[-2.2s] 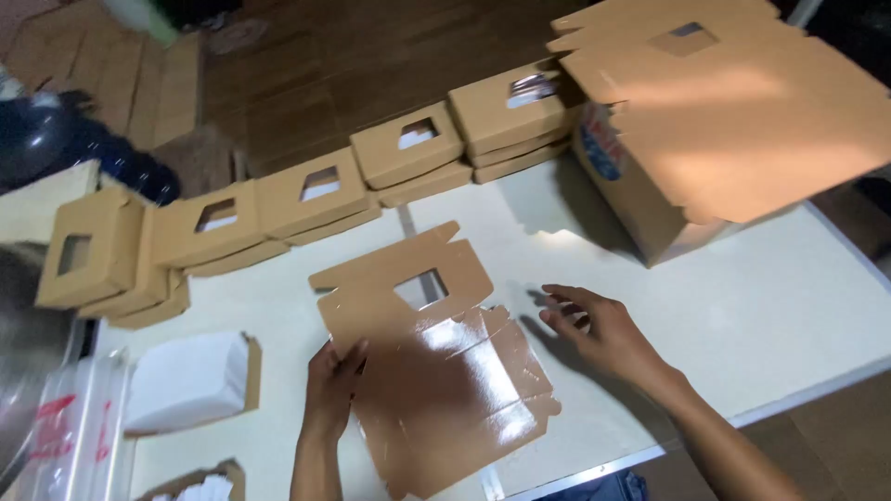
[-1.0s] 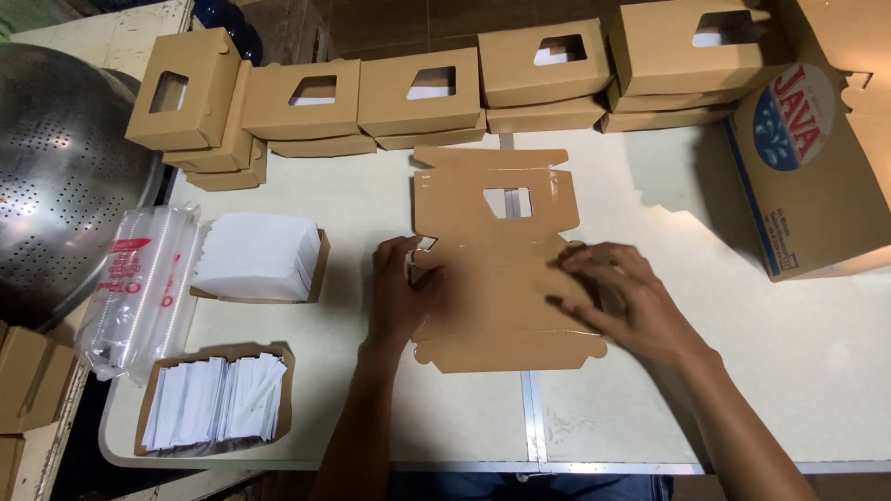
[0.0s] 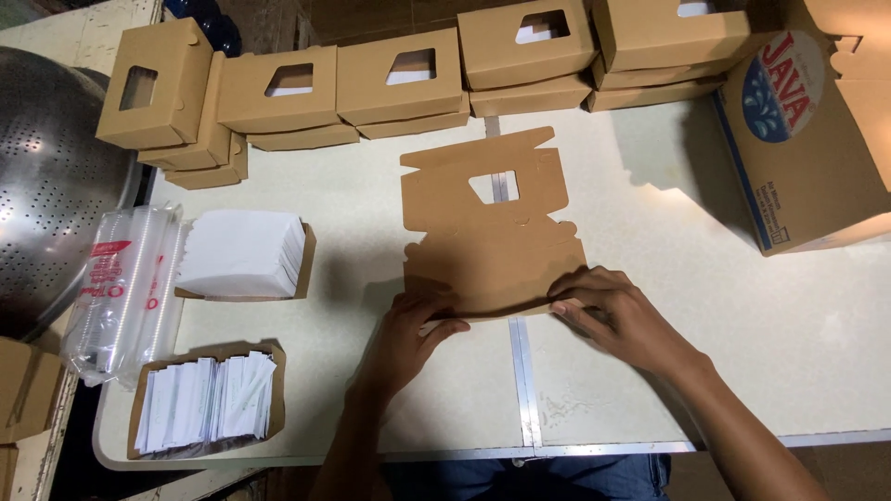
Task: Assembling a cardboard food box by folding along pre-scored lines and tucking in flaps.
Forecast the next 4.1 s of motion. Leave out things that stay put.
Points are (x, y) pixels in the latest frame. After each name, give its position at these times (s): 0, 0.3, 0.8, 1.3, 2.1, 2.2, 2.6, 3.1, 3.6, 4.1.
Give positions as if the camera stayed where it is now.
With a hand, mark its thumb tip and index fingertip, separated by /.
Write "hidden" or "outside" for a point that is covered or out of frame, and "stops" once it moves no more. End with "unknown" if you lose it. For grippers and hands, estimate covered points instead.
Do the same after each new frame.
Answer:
left hand: (463, 323)/(462, 313) (457, 298)/(458, 276) (469, 315)/(488, 309) (488, 338)/(499, 307) (508, 371)/(490, 315) (508, 372)/(491, 315) (496, 364)/(491, 322) (527, 323)/(525, 280) (547, 309)/(558, 298) (556, 310)/(559, 305)
right hand: (550, 308)/(548, 309) (551, 286)/(561, 301) (546, 280)/(564, 276) (512, 345)/(502, 314) (515, 358)/(516, 314) (517, 356)/(517, 314) (545, 344)/(533, 313) (593, 309)/(592, 285) (589, 310)/(593, 282) (564, 323)/(571, 282)

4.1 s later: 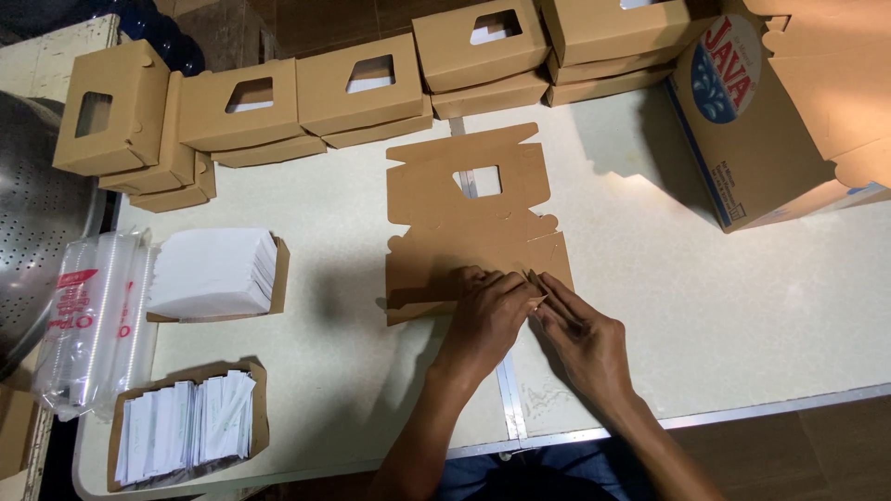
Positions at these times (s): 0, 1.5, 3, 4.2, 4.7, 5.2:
brown cardboard box blank with window: (475, 231) (487, 234) (470, 253) (469, 271) (477, 268) (488, 265)
left hand: (533, 305)/(535, 300) (425, 325)/(397, 296) (431, 345)/(429, 338) (438, 380)/(388, 317) (435, 364)/(383, 317) (425, 339)/(373, 299)
right hand: (539, 317)/(543, 276) (534, 329)/(541, 288) (537, 341)/(538, 302) (556, 398)/(555, 346) (556, 387)/(551, 354) (515, 358)/(497, 324)

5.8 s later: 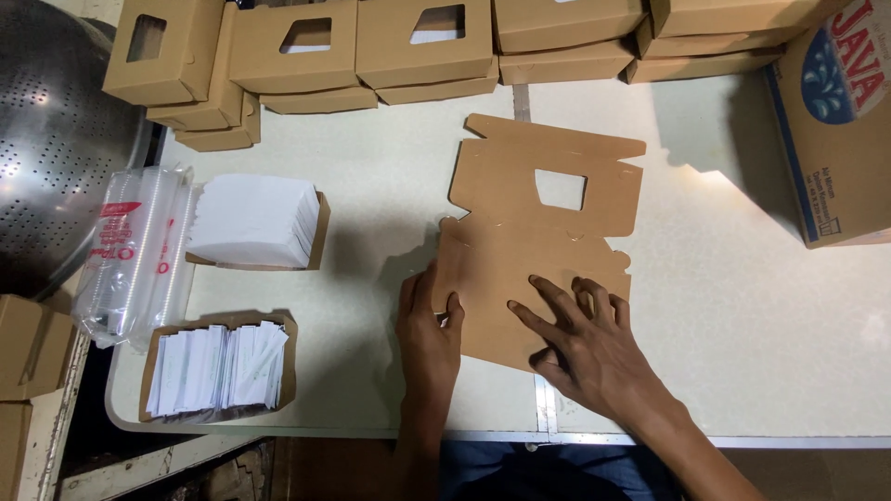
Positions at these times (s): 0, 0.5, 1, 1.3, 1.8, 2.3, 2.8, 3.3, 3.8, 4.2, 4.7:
brown cardboard box blank with window: (537, 248) (539, 248) (543, 250) (541, 250) (540, 250) (542, 248) (539, 247) (533, 247) (524, 246) stops
left hand: (452, 297)/(435, 262) (454, 300)/(435, 260) (471, 295)/(469, 272) (509, 315)/(493, 284) (455, 295)/(484, 269) (451, 303)/(485, 282) (568, 345)/(573, 336) (573, 351)/(578, 314) (573, 351)/(574, 326) (571, 331)/(563, 294) (565, 327)/(560, 307)
right hand: (546, 350)/(513, 309) (545, 348)/(512, 306) (544, 350)/(511, 307) (545, 349)/(512, 308) (548, 350)/(519, 308) (655, 301)/(640, 307) (615, 316)/(621, 312) (630, 303)/(608, 303) (608, 315)/(594, 332) (586, 324)/(558, 295) (580, 307)/(577, 277)

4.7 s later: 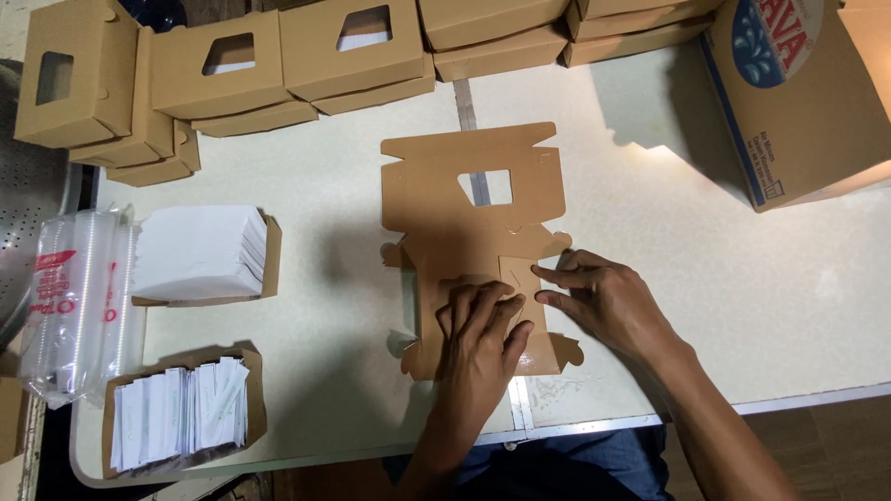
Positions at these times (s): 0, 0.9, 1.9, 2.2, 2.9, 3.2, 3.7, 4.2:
left hand: (528, 324)/(521, 304) (577, 369)/(555, 289) (533, 300)/(527, 249) (534, 300)/(526, 246) (530, 299)/(521, 246) (514, 297)/(509, 252) (386, 286)/(382, 279) (395, 291)/(388, 269)
right hand: (543, 300)/(538, 269) (601, 230)/(586, 254) (550, 236)/(558, 222) (528, 216)/(536, 225) (544, 234)/(540, 225) (550, 231)/(543, 211) (461, 328)/(458, 299) (451, 338)/(449, 323)

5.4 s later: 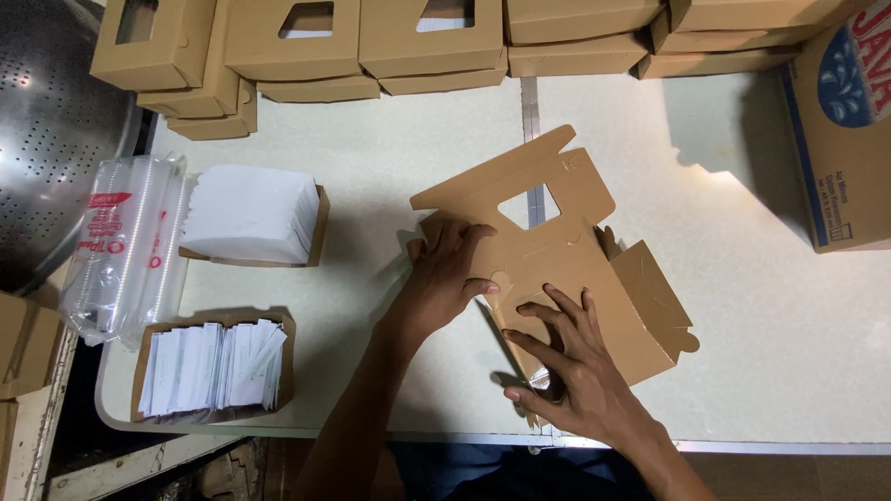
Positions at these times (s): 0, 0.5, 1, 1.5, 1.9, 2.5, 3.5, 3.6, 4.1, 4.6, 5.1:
brown cardboard box blank with window: (551, 269) (551, 269) (550, 270) (547, 260) (550, 261) (549, 263) (540, 275) (538, 278) (558, 300) (565, 303) (536, 293)
left hand: (493, 290)/(490, 239) (498, 289)/(449, 218) (425, 237)/(403, 217) (469, 249)/(446, 200) (482, 253)/(474, 250) (478, 262)/(481, 244) (468, 292)/(472, 269) (468, 286)/(475, 268) (478, 306)/(501, 286) (484, 328)/(514, 286) (495, 240)/(513, 251)
right hand: (506, 392)/(504, 339) (506, 399)/(504, 341) (519, 392)/(506, 339) (500, 386)/(492, 324) (523, 341)/(520, 287) (509, 349)/(526, 276) (563, 298)/(600, 243) (564, 293)/(604, 237) (578, 294)/(597, 248) (587, 328)/(596, 234) (561, 322)/(566, 249)

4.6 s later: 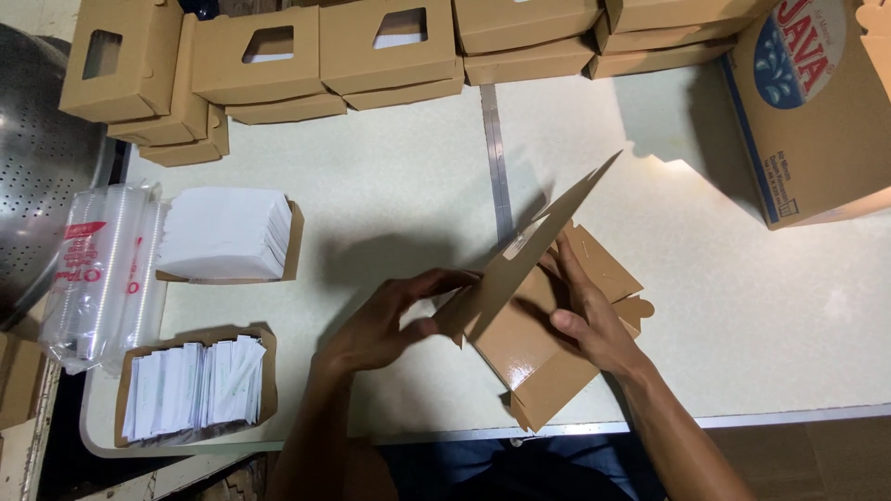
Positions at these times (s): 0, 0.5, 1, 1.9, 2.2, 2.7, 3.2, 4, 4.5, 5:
brown cardboard box blank with window: (525, 292) (502, 287) (505, 282) (542, 294) (538, 290) (529, 281) (533, 287) (536, 280) (533, 284) (526, 293)
left hand: (444, 321)/(476, 280) (459, 239)/(480, 249) (477, 241)/(494, 257) (490, 247)/(496, 258) (479, 246)/(486, 262) (466, 240)/(471, 250) (471, 281)/(469, 297) (478, 320)/(475, 333) (479, 319)/(478, 329) (472, 262)/(470, 275)
right hand: (546, 315)/(555, 226) (526, 312)/(526, 242) (512, 317)/(512, 250) (541, 284)/(541, 273) (555, 272)/(552, 270) (542, 272)/(550, 294) (534, 269)/(544, 277) (550, 261)/(556, 285) (549, 267)/(551, 286) (538, 280)/(547, 298)

